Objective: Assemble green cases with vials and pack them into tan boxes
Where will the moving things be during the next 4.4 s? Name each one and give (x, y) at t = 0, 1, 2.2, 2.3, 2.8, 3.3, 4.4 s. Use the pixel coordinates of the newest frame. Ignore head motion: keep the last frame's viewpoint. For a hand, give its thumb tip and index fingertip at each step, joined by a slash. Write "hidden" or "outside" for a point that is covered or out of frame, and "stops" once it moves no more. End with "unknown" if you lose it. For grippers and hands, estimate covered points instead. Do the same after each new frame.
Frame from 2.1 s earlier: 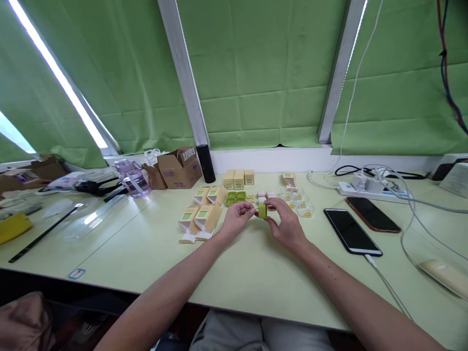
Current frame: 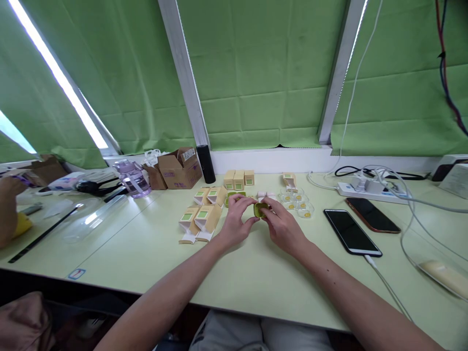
small green case: (260, 210) (261, 209) (264, 208) (263, 209) (260, 211) (248, 203) (248, 204)
left hand: (258, 216)/(258, 204) (259, 216)/(259, 203) (257, 218)/(262, 202) (257, 218)/(263, 203) (258, 217)/(261, 206) (254, 212)/(246, 197) (254, 213)/(245, 198)
right hand: (268, 216)/(256, 211) (268, 216)/(256, 211) (271, 204)/(269, 212) (269, 205)/(268, 214) (273, 203)/(270, 211) (279, 210)/(275, 203) (274, 198)/(271, 201)

